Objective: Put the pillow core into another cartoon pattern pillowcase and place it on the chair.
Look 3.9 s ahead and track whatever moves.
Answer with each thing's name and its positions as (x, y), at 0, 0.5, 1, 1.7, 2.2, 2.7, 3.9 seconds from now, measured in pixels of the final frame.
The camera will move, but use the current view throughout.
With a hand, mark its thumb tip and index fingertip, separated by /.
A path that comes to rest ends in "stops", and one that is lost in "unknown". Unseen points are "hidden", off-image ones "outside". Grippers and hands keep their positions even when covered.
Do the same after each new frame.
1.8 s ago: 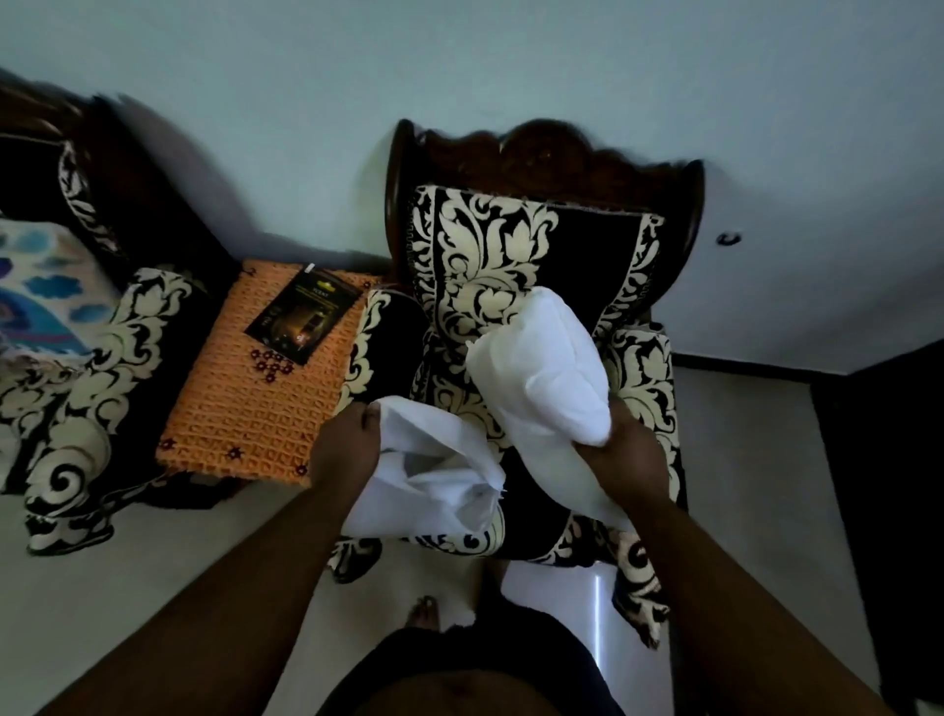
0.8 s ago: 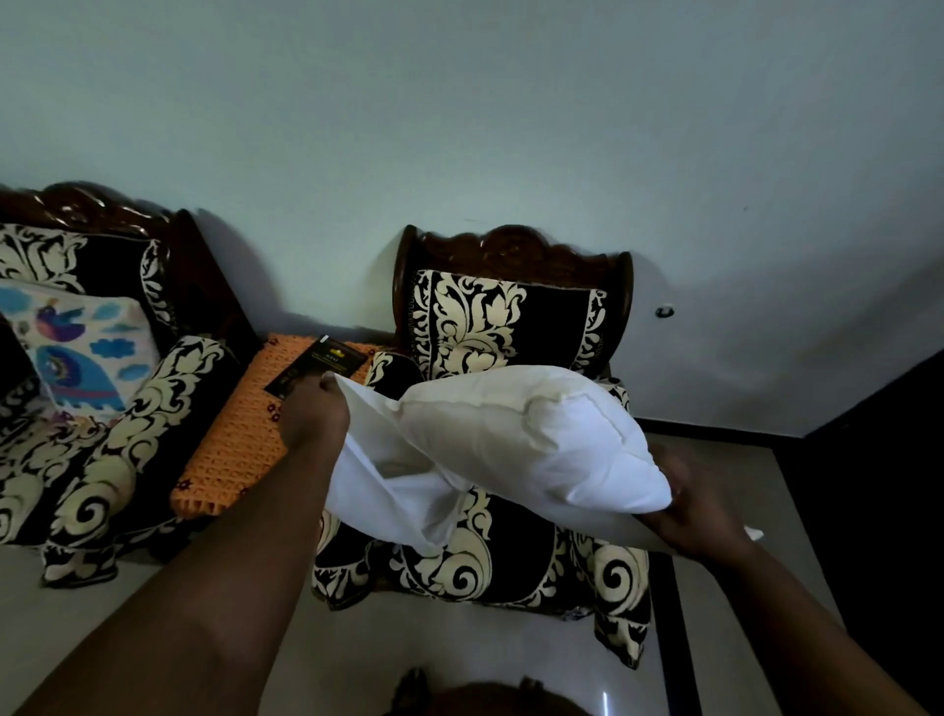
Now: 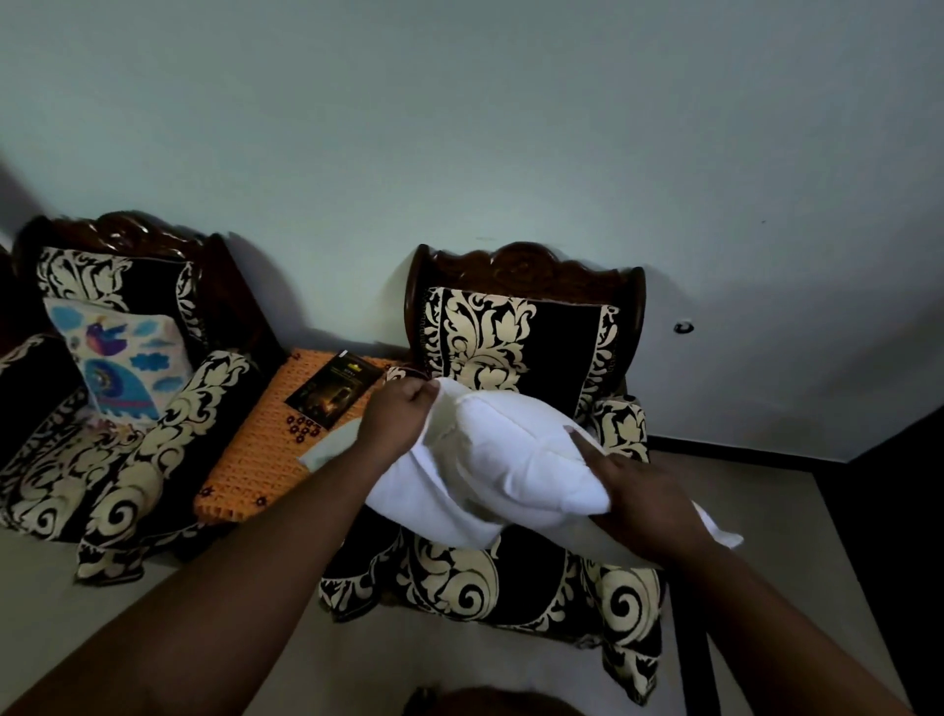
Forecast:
white pillow core: (534, 469) (516, 478) (521, 520) (549, 526) (566, 507) (559, 492) (536, 488)
colorful floral pillowcase: (410, 475) (416, 489) (422, 507) (493, 402) (460, 399) (423, 498) (450, 469)
left hand: (432, 381)/(433, 406) (467, 386)/(461, 408) (440, 412)/(439, 411) (489, 492)/(480, 470) (509, 502)/(510, 488) (497, 409)/(488, 413) (525, 353)/(504, 375)
right hand: (583, 508)/(574, 428) (512, 489)/(495, 470) (520, 484)/(486, 414) (537, 464)/(560, 408) (522, 461)/(542, 428) (537, 499)/(595, 413) (525, 486)/(546, 449)

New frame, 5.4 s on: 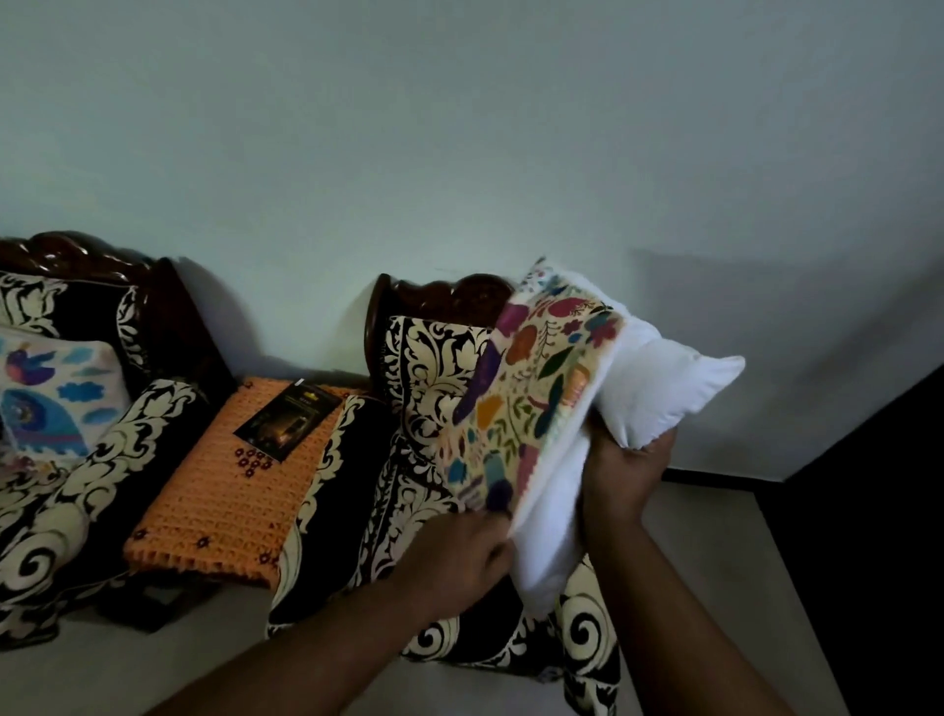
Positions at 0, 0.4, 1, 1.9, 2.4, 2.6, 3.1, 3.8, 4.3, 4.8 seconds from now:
white pillow core: (602, 435) (582, 459) (650, 417) (622, 498) (601, 520) (612, 517) (596, 516) (642, 510) (672, 493) hidden
colorful floral pillowcase: (528, 391) (558, 389) (579, 436) (605, 541) (601, 550) (595, 559) (587, 548) (618, 530) (643, 519) (670, 524)
left hand: (515, 544)/(495, 548) (475, 520)/(457, 514) (592, 521)/(563, 509) (582, 430)/(582, 452) (562, 437)/(569, 424) (562, 490)/(576, 463) (561, 456)/(557, 448) (589, 438)/(584, 449) (609, 422)/(601, 435) (608, 437)/(579, 432)
right hand: (599, 405)/(644, 388) (595, 406)/(639, 384) (616, 442)/(640, 417) (611, 526)/(654, 474) (619, 570)/(657, 544) (635, 561)/(667, 546) (627, 570)/(642, 527) (666, 561)/(677, 525) (678, 535)/(690, 564) (740, 514)/(762, 562)

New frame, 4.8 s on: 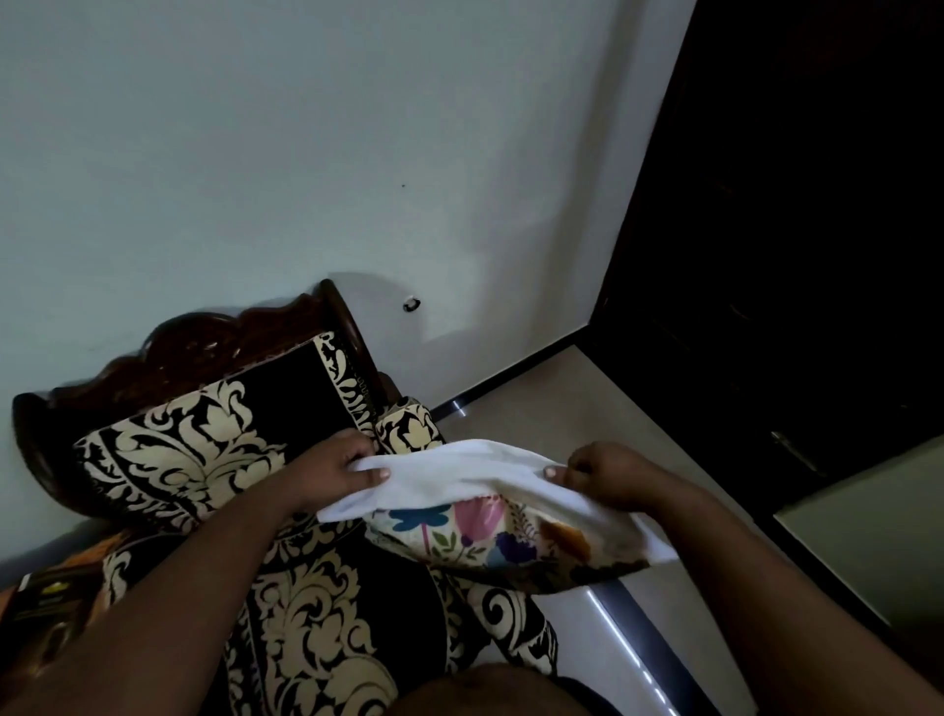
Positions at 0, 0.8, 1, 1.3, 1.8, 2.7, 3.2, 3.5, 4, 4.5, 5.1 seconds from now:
colorful floral pillowcase: (490, 520) (483, 502) (484, 495) (478, 485) (465, 476) (394, 426) (258, 549) (212, 600) (236, 572) (252, 510) (240, 481)
left hand: (386, 470)/(360, 476) (396, 454)/(376, 451) (454, 464)/(439, 412) (427, 485)/(419, 449) (357, 446)/(359, 451) (215, 420)/(207, 421) (22, 588)/(42, 584) outside/(5, 633) (66, 633)/(82, 634) (122, 558)/(129, 564) (113, 496)/(120, 503)
right hand: (541, 469)/(581, 491) (532, 438)/(557, 423) (524, 419)/(541, 421) (525, 414)/(544, 397) (558, 424)/(570, 434) (533, 320)/(521, 321) (413, 399)/(405, 402) (379, 447)/(372, 454) (371, 463)/(368, 474) (361, 421)/(357, 425) (334, 391)/(335, 389)

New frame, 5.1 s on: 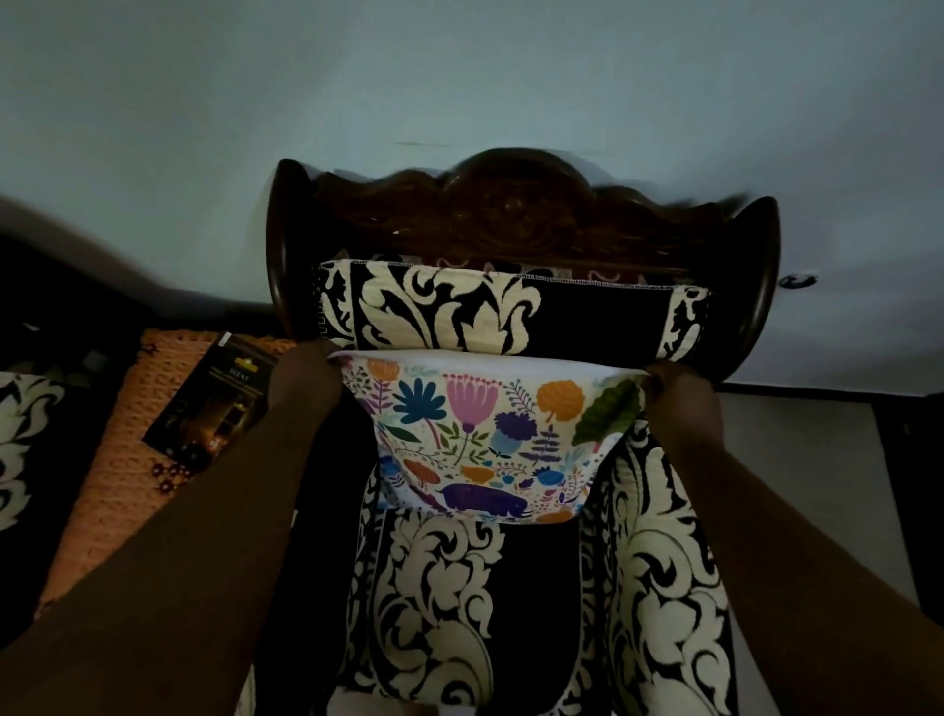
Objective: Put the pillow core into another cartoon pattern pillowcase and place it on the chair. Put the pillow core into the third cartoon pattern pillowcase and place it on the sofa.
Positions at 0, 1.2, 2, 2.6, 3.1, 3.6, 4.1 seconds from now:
colorful floral pillowcase: (479, 435) outside hidden hidden hidden hidden hidden
left hand: (337, 355)/(339, 361) outside unknown
right hand: (649, 379)/(645, 371) outside unknown

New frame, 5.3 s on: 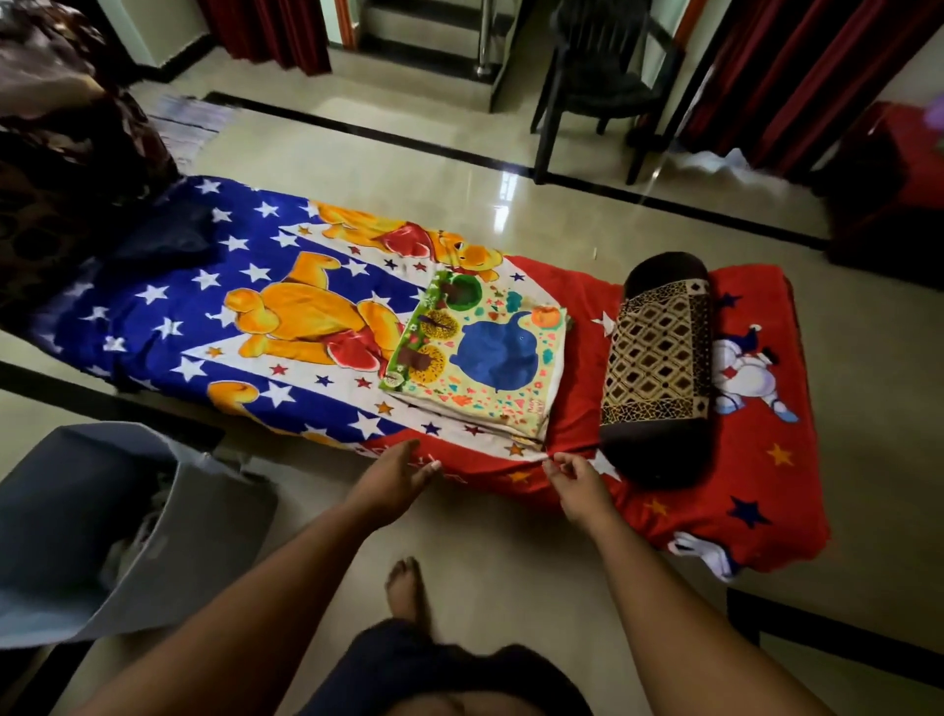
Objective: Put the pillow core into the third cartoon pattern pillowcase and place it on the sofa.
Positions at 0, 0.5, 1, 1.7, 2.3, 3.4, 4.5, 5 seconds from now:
blue elephant cartoon pillowcase: (479, 351) (479, 351) (487, 343) (450, 284) (279, 551) outside hidden hidden
left hand: (442, 465)/(422, 439) (452, 395)/(432, 382) (505, 404)/(488, 389) (430, 275)/(441, 278) (164, 480)/(167, 488) unknown
right hand: (545, 465)/(550, 462) (530, 413)/(536, 418) (526, 418)/(533, 427) (463, 289)/(465, 281) (235, 471)/(255, 472) outside unknown

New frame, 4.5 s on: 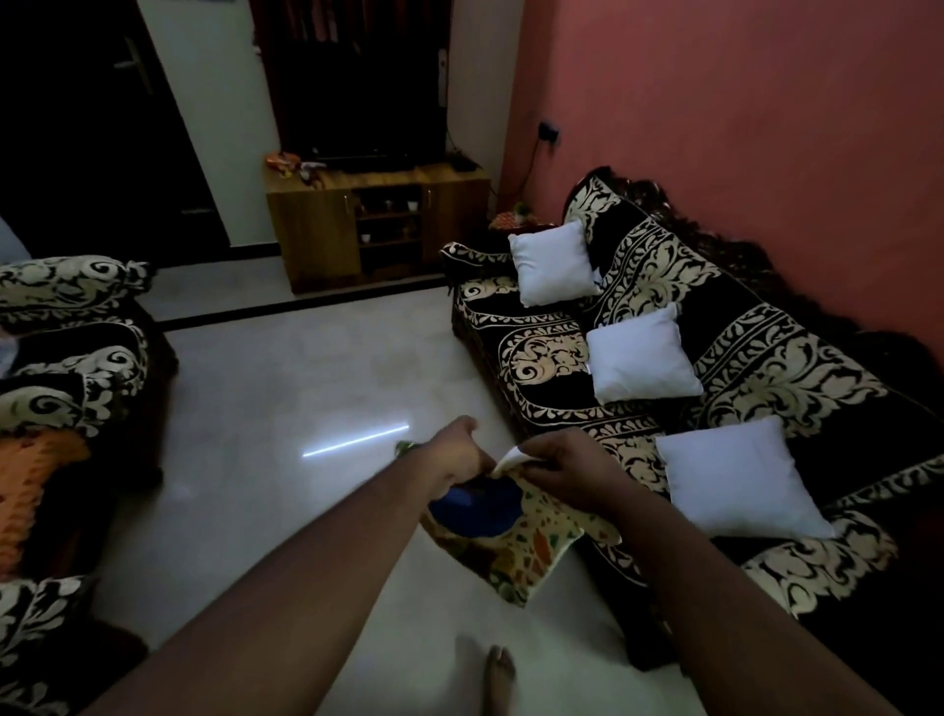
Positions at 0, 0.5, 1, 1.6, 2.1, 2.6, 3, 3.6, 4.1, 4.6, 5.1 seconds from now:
blue elephant cartoon pillowcase: (504, 520) (525, 410) (458, 296) (468, 265) (465, 229) (452, 226) (460, 212) (511, 206) (533, 186) (529, 189) (520, 175)
left hand: (497, 470)/(478, 421) (488, 393)/(486, 377) (444, 334)/(447, 345) (433, 317)/(439, 323) (436, 242)/(441, 239) (418, 224)/(427, 219) (437, 199)/(432, 203) (489, 204)/(487, 209) (505, 217)/(504, 222) (498, 221)/(493, 224) (485, 206)/(482, 209)
right hand: (524, 473)/(514, 461) (508, 374)/(486, 368) (494, 258)/(487, 249) (519, 228)/(511, 233) (501, 266)/(509, 275) (492, 256)/(510, 246) (495, 243)/(509, 239) (535, 250)/(540, 258) (558, 241)/(576, 245) (553, 240)/(579, 254) (548, 240)/(559, 243)

